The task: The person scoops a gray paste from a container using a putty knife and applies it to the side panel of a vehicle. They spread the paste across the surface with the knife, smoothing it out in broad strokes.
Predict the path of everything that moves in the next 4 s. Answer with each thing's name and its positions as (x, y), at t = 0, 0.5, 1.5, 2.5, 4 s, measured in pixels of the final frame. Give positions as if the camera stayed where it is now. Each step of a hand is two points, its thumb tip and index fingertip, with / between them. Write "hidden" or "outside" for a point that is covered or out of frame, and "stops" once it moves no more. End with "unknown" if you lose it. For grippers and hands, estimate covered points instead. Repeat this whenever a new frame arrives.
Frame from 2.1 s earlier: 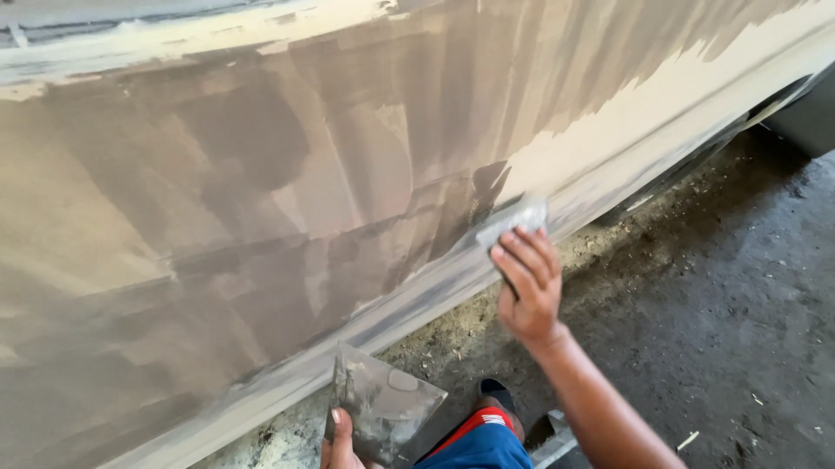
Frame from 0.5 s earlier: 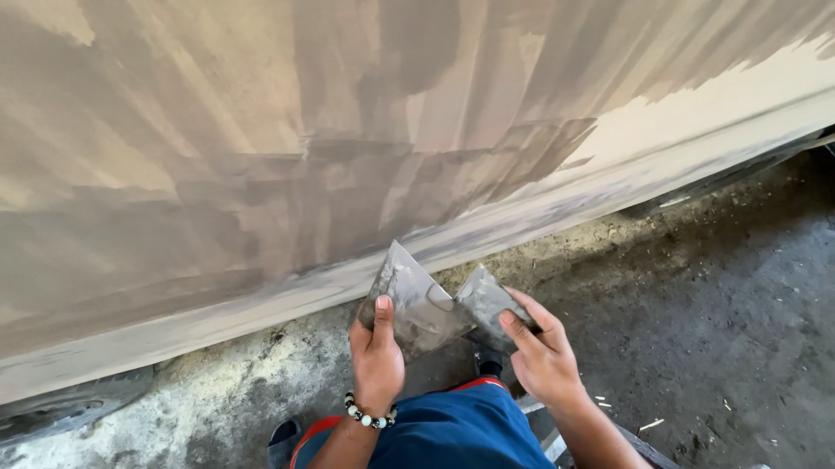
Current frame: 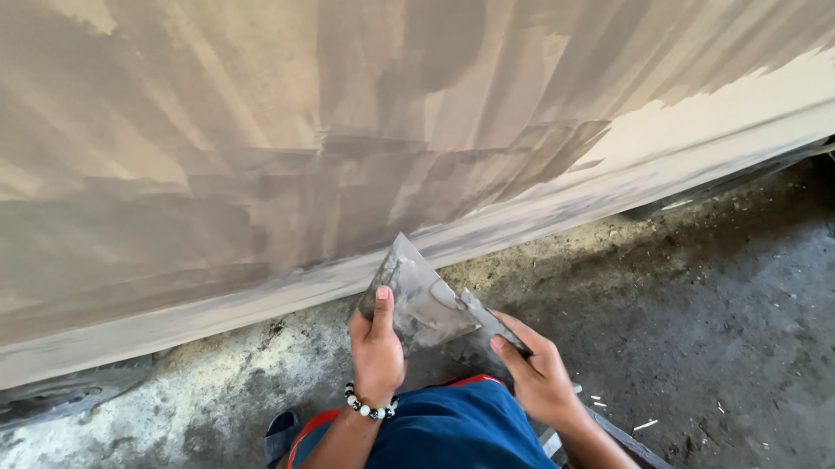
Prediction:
metal putty knife: (417, 297) (411, 300) (429, 288) (411, 289) (467, 351)
metal putty knife: (491, 323) (512, 315) (479, 288) (512, 349) (547, 317)
left hand: (379, 293)/(397, 303) (373, 296)/(387, 288) (400, 301)/(412, 271) (376, 301)/(396, 286) (433, 306)/(467, 314)
right hand: (495, 340)/(490, 318) (532, 307)/(526, 286) (495, 312)/(481, 282) (523, 360)/(504, 331) (554, 310)/(540, 293)

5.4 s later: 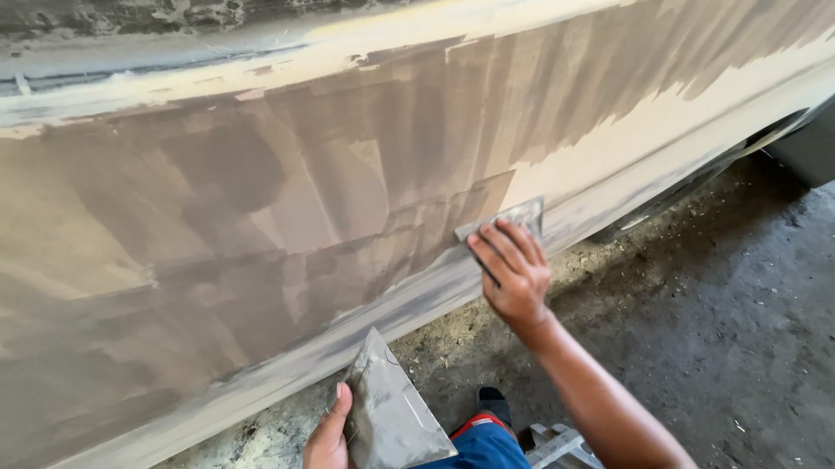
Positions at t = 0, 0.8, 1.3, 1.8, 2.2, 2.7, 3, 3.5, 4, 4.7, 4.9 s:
metal putty knife: (389, 412) (385, 413) (387, 413) (383, 417) (381, 414) (373, 424) (366, 426) (374, 420) (368, 422) (378, 421) (378, 419)
metal putty knife: (504, 231) (525, 193) (443, 283) (499, 208) (452, 287) (458, 269) (461, 286) (433, 277) (436, 291) (453, 285) (452, 273)
left hand: (340, 386)/(370, 375) (333, 389)/(364, 379) (335, 392)/(363, 378) (330, 394)/(364, 387) (331, 394)/(363, 380) (321, 405)/(354, 389) (316, 407)/(347, 390) (322, 404)/(356, 387) (318, 405)/(353, 386) (327, 401)/(359, 384) (328, 402)/(359, 385)
right hand: (481, 248)/(472, 239) (508, 208)/(489, 194) (445, 297)/(426, 285) (477, 229)/(462, 217) (456, 300)/(441, 288) (452, 292)/(430, 282) (458, 312)/(434, 303) (431, 309)/(405, 299) (431, 317)/(408, 310) (452, 310)/(433, 299) (449, 294)/(431, 287)

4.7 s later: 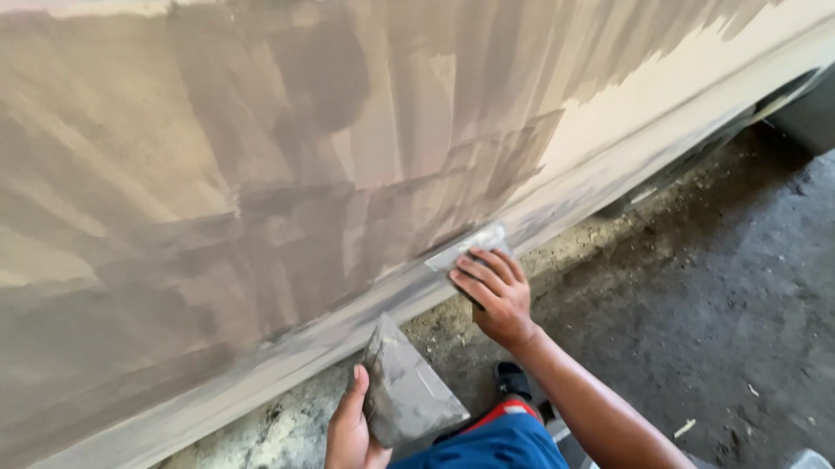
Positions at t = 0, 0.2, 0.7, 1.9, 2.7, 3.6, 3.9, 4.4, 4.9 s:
metal putty knife: (404, 387) (404, 385) (407, 381) (349, 352) (377, 360) (383, 343) (386, 347) (356, 355) (352, 357)
metal putty knife: (471, 253) (469, 242) (481, 253) (435, 333) (448, 388) (447, 393) (451, 397) (459, 367) (436, 387)
left hand: (355, 368)/(383, 353) (355, 369)/(384, 354) (358, 366)/(388, 353) (295, 373)/(324, 329) (318, 376)/(352, 317) (332, 372)/(360, 328) (332, 372)/(370, 327) (309, 376)/(334, 328) (314, 374)/(339, 323)
right hand: (472, 277)/(453, 266) (467, 263)/(449, 256) (480, 272)/(474, 260) (445, 321)/(437, 313) (438, 356)/(429, 350) (435, 366)/(422, 360) (433, 376)/(419, 367) (450, 349)/(454, 345) (432, 366)/(435, 360)

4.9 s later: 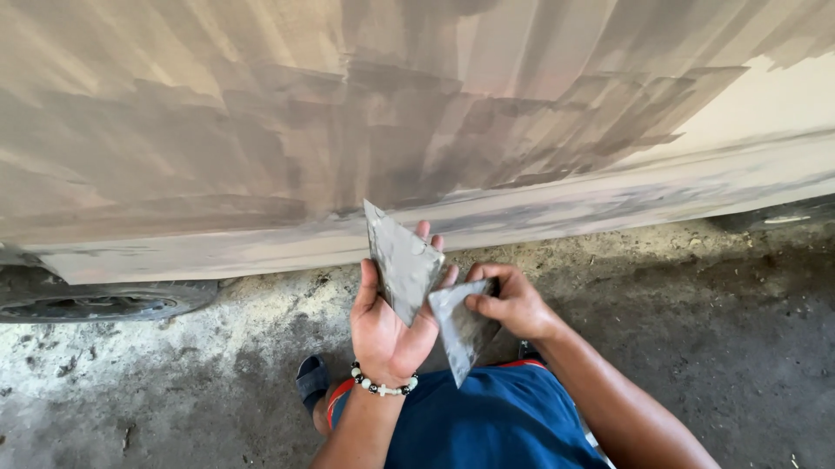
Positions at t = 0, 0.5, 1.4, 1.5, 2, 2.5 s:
metal putty knife: (401, 262) (395, 274) (421, 296) (424, 298) (434, 288) (449, 282)
metal putty knife: (465, 324) (524, 295) (537, 272) (534, 276) (491, 294) (492, 308)
left hand: (363, 261)/(400, 226) (348, 283)/(375, 256) (372, 291)/(391, 284) (375, 293)/(396, 285) (409, 299)/(426, 305) (433, 291)/(444, 271)
right hand: (468, 304)/(473, 300) (546, 290)/(542, 272) (564, 264)/(564, 243) (562, 271)/(561, 250) (503, 302)/(495, 276) (490, 314)/(478, 287)

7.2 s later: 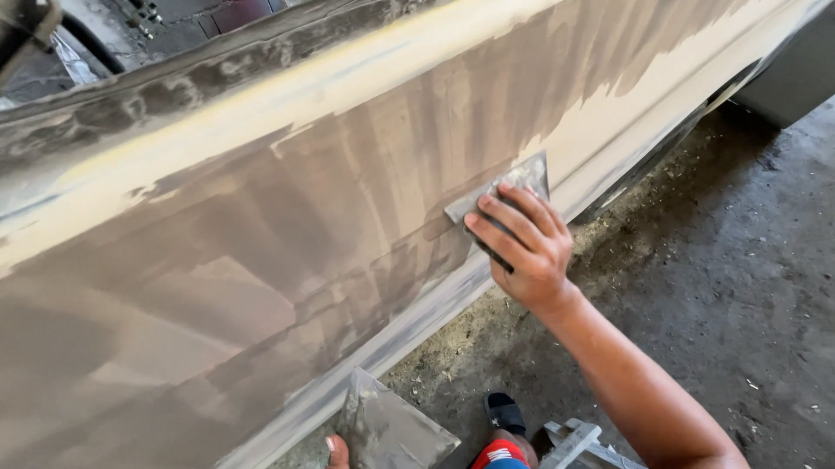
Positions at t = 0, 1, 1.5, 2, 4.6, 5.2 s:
metal putty knife: (502, 198) (484, 202) (463, 290) (447, 279) (429, 308) (520, 266)
right hand: (483, 227)/(471, 218) (478, 235)/(453, 225) (452, 302)/(436, 297) (445, 303)/(424, 295) (415, 326)/(402, 318) (534, 275)/(528, 248)

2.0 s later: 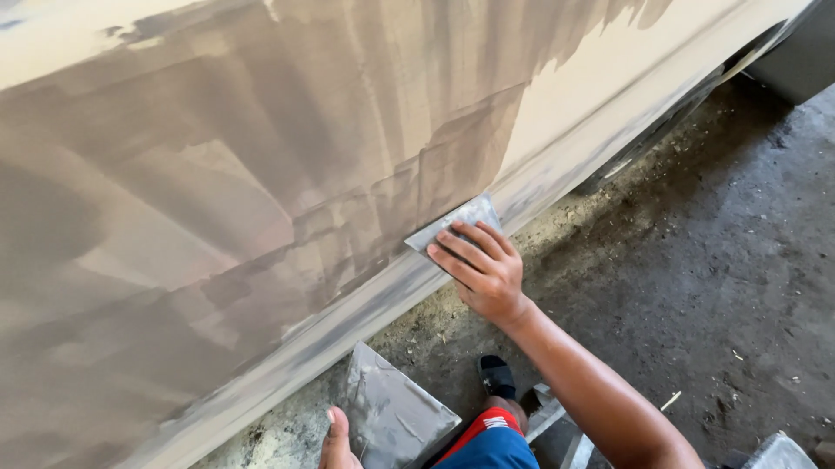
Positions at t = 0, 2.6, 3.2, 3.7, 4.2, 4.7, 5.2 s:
metal putty knife: hidden hidden (410, 375) (501, 285) (542, 270) (545, 258) (538, 288)
metal putty knife: (455, 234) (436, 261) (528, 226) (601, 231) (589, 269) (558, 285) (582, 196)
right hand: (452, 259)/(432, 249) (422, 278)/(410, 269) (541, 234)/(536, 209) (609, 220)/(596, 204) (599, 249)/(584, 237) (559, 268)/(540, 256) (598, 188)/(588, 169)

